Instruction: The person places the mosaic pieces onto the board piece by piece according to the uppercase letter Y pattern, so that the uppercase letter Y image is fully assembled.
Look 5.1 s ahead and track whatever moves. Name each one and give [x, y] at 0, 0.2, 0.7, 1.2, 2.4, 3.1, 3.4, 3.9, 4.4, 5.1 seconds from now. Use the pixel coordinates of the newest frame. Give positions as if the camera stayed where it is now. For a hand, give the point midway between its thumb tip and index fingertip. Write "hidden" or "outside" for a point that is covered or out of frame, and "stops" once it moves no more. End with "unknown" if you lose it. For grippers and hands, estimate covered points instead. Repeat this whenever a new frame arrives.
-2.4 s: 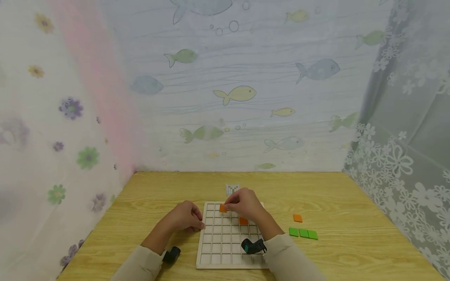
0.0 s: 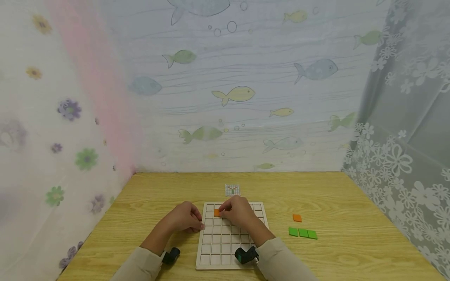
right hand: [217, 212] [217, 212] [217, 212] [217, 211] [228, 202] [249, 202] [259, 204] [277, 209] [290, 212] [292, 217]

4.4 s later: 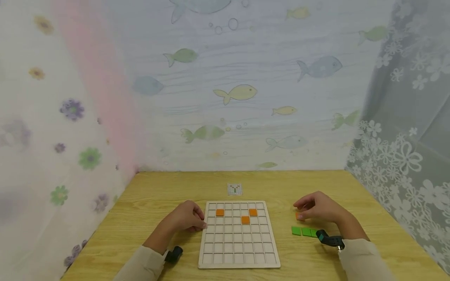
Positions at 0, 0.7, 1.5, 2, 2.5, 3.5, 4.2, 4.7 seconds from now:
orange square mosaic tile: [300, 216] [299, 216] [293, 208] [279, 206] [263, 206] [242, 212] [237, 219] [236, 222]
right hand: [293, 211] [296, 217] [290, 208] [277, 205] [261, 207] [240, 213] [232, 220] [232, 222]

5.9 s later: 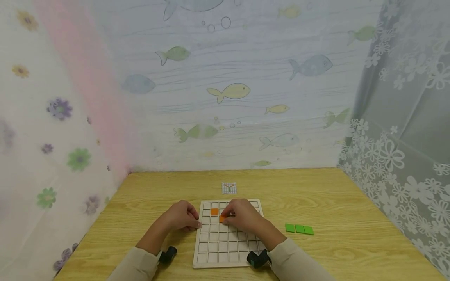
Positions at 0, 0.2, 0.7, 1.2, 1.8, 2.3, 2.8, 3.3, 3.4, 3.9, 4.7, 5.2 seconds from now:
right hand: [219, 220] [219, 220] [219, 219] [219, 219] [220, 219] [223, 213] [235, 212] [251, 217] [254, 218] [277, 219] [291, 229] [289, 228]

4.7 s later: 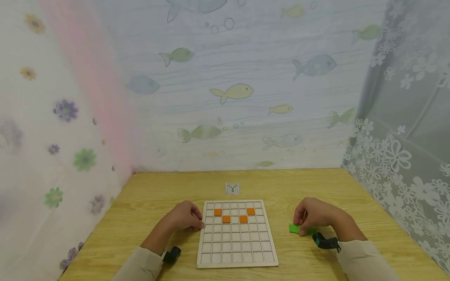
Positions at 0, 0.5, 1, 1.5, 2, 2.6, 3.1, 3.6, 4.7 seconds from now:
green square mosaic tile: [294, 229] [293, 228] [291, 226] [280, 217] [266, 215] [253, 212] [243, 219] [238, 220] [236, 225]
right hand: [295, 229] [292, 229] [290, 226] [280, 217] [266, 216] [253, 213] [242, 216] [238, 218] [234, 222]

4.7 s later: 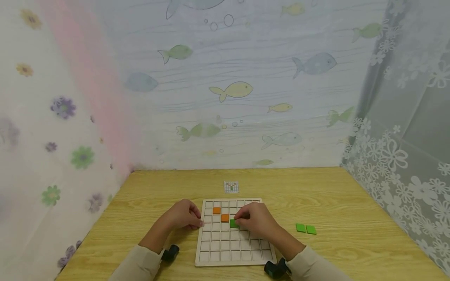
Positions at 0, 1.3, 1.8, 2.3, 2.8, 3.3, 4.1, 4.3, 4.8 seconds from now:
right hand: [232, 221] [232, 224] [232, 225] [232, 229] [233, 230] [233, 228] [233, 225] [236, 222] [254, 218]

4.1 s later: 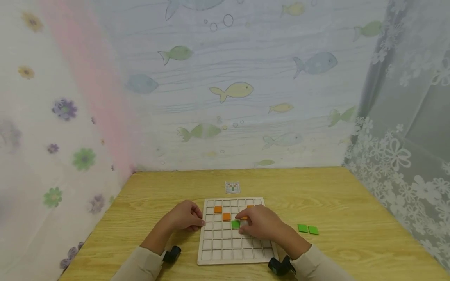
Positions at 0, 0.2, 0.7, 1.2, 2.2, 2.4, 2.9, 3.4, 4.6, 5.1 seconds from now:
green square mosaic tile: [303, 228] [303, 228] [303, 228] [303, 228] [300, 228] [297, 227] [295, 226] [292, 226] [288, 220] [281, 215]
green square mosaic tile: [314, 229] [314, 229] [314, 229] [314, 229] [311, 231] [308, 231] hidden hidden [303, 227] [303, 227]
right hand: [235, 225] [238, 222] [255, 218] [272, 217] [303, 226] [301, 226] [296, 226] [292, 226] [288, 219] [282, 215]

